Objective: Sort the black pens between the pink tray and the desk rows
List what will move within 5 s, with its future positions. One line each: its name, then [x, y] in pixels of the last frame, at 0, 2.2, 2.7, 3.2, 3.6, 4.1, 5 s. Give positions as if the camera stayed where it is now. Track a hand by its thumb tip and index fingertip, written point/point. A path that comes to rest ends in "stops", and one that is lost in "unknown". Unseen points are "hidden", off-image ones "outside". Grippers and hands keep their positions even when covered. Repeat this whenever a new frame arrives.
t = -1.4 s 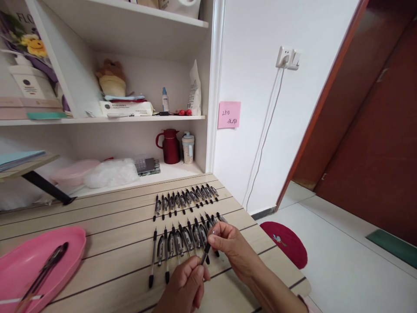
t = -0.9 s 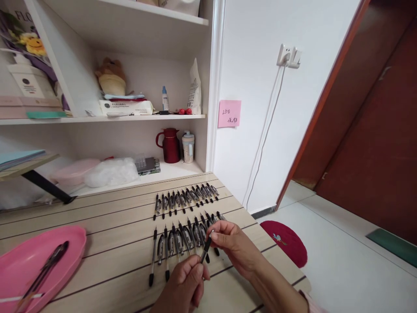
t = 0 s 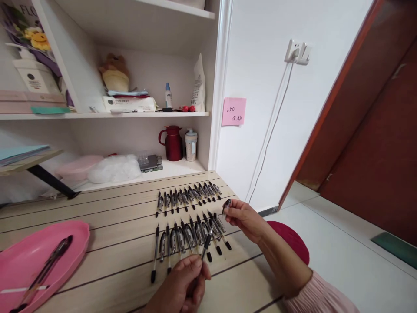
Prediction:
black pen with clear barrel: [204, 251] hidden [55, 263] stops
black pen with clear barrel: [222, 232] [222, 232] [218, 225] [194, 263] [196, 248] [211, 251] [213, 253]
left hand: [202, 258]/[207, 275] [87, 242]/[88, 236] [200, 259]/[203, 255] [196, 241]/[201, 246] [202, 245]/[207, 253] [211, 254]/[216, 266] [215, 258]/[219, 265]
right hand: [224, 211]/[225, 212] [233, 238]/[237, 246] [230, 242]/[234, 250] [228, 235]/[227, 234] [231, 235]/[226, 228] [223, 219]/[221, 220] [221, 233]/[218, 233]

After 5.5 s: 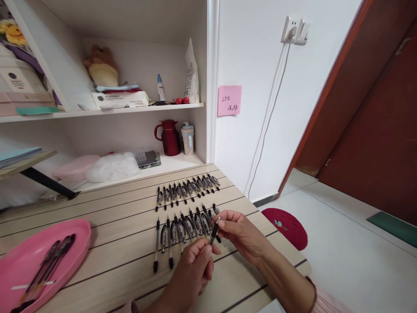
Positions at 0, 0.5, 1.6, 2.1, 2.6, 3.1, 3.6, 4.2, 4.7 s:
black pen with clear barrel: [212, 241] [211, 240] [209, 237] [200, 232] [203, 232] [203, 233] [201, 233] [54, 249] hidden
clear and black pen cap: [216, 209] [216, 209] hidden [219, 204] [216, 196] [208, 209] [205, 216] [61, 233] hidden
left hand: [213, 245]/[217, 252] [213, 245]/[217, 252] [208, 241]/[213, 250] [203, 236]/[208, 243] [204, 238]/[209, 245] [205, 238]/[209, 244] [203, 236]/[207, 243] [59, 250]/[57, 265] [102, 237]/[104, 235]
right hand: [218, 224]/[218, 223] [216, 224]/[213, 222] [215, 213]/[214, 214] [222, 209]/[219, 205] [217, 196]/[216, 191] [205, 214]/[205, 209] [205, 218]/[202, 213] [220, 205]/[215, 206] [219, 214]/[225, 222]

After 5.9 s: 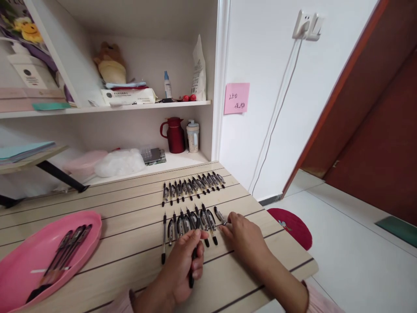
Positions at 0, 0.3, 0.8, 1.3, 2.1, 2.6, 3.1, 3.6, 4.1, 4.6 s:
black pen with clear barrel: [194, 258] [194, 258] [206, 246] [211, 239] [210, 239] [211, 238] [210, 237] [200, 224] [185, 207] [188, 203]
left hand: [200, 230]/[206, 238] [202, 232]/[207, 239] [212, 241]/[218, 249] [215, 243]/[219, 251] [216, 243]/[219, 248] [216, 243]/[218, 247] [215, 241]/[217, 246] [206, 229]/[210, 233] [190, 208]/[195, 210] [192, 207]/[196, 212]
right hand: [226, 225]/[230, 227] [226, 224]/[228, 226] [228, 218]/[230, 221] [220, 215]/[217, 216] [217, 221]/[216, 222] [218, 223]/[215, 224] [215, 221]/[212, 220] [204, 209]/[202, 211] [191, 191]/[190, 194] [192, 192]/[191, 194]

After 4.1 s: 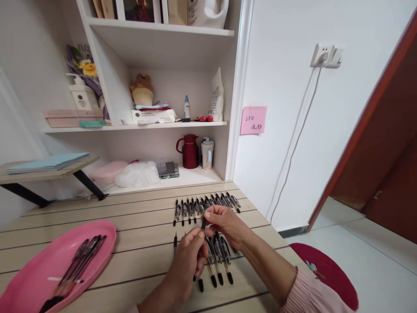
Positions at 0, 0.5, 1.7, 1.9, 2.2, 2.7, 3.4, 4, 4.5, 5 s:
black pen with clear barrel: [202, 233] [204, 231] [206, 236] [206, 236] [204, 235] [155, 214] [97, 244] hidden hidden hidden
black pen with clear barrel: [225, 263] [225, 263] [225, 263] [225, 263] [225, 263] [225, 263] [225, 263] [225, 263] [223, 240] [224, 247]
clear and black pen cap: hidden hidden [218, 209] [215, 216] [211, 220] [162, 203] [104, 240] hidden hidden hidden
left hand: [205, 233]/[209, 236] [207, 232]/[210, 238] [209, 241]/[212, 242] [209, 240]/[211, 242] [207, 241]/[209, 244] [152, 225]/[155, 223] [107, 241]/[103, 248] [216, 270]/[217, 275] [236, 272]/[234, 259] [220, 255]/[223, 245]
right hand: [207, 214]/[205, 217] [207, 215]/[205, 216] [219, 208]/[218, 206] [213, 215]/[214, 213] [208, 221]/[208, 219] [219, 210]/[215, 212] [219, 218]/[224, 225] [228, 242]/[228, 242] [234, 245]/[233, 243] [238, 240]/[239, 241]

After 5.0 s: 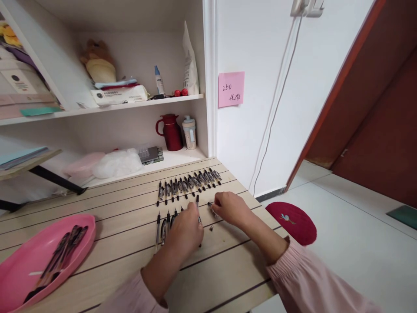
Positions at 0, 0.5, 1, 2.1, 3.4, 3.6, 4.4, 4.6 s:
black pen with clear barrel: [199, 217] [175, 205] [175, 202] [177, 204] [176, 207] stops
left hand: [197, 225]/[200, 216] [176, 207]/[178, 206] [172, 210]/[171, 214] [175, 207]/[178, 208] [178, 208]/[182, 201] stops
right hand: [214, 209]/[216, 210] [205, 206]/[206, 209] [194, 180]/[194, 177] [186, 194]/[185, 190] [181, 195]/[182, 194] [181, 194]/[184, 196] [181, 199]/[182, 196] [181, 201]/[182, 198]

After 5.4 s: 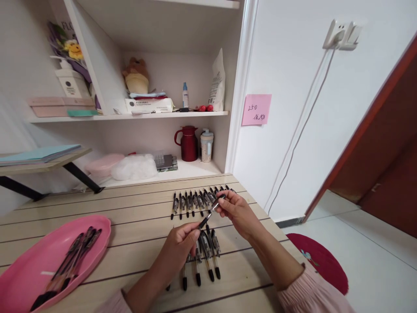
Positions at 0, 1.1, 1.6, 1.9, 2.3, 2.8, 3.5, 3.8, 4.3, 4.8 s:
black pen with clear barrel: [198, 229] [192, 229] [55, 242] [63, 243] [78, 246] hidden hidden hidden hidden hidden
black pen with clear barrel: [213, 255] [213, 255] [213, 255] [213, 255] [213, 255] [213, 255] [212, 237] [190, 239] [186, 233] [182, 225]
clear and black pen cap: [218, 202] [201, 218] [65, 229] hidden hidden hidden hidden hidden hidden hidden
left hand: [199, 230]/[201, 223] [193, 232]/[197, 233] [55, 251]/[59, 254] unknown
right hand: [221, 199]/[218, 195] [206, 213]/[204, 206] [210, 209]/[207, 207] [210, 209]/[207, 207] [210, 210]/[209, 213] [217, 235]/[221, 240] [219, 257]/[222, 265] [217, 233]/[219, 244] [226, 255]/[219, 242] [207, 205]/[207, 205]

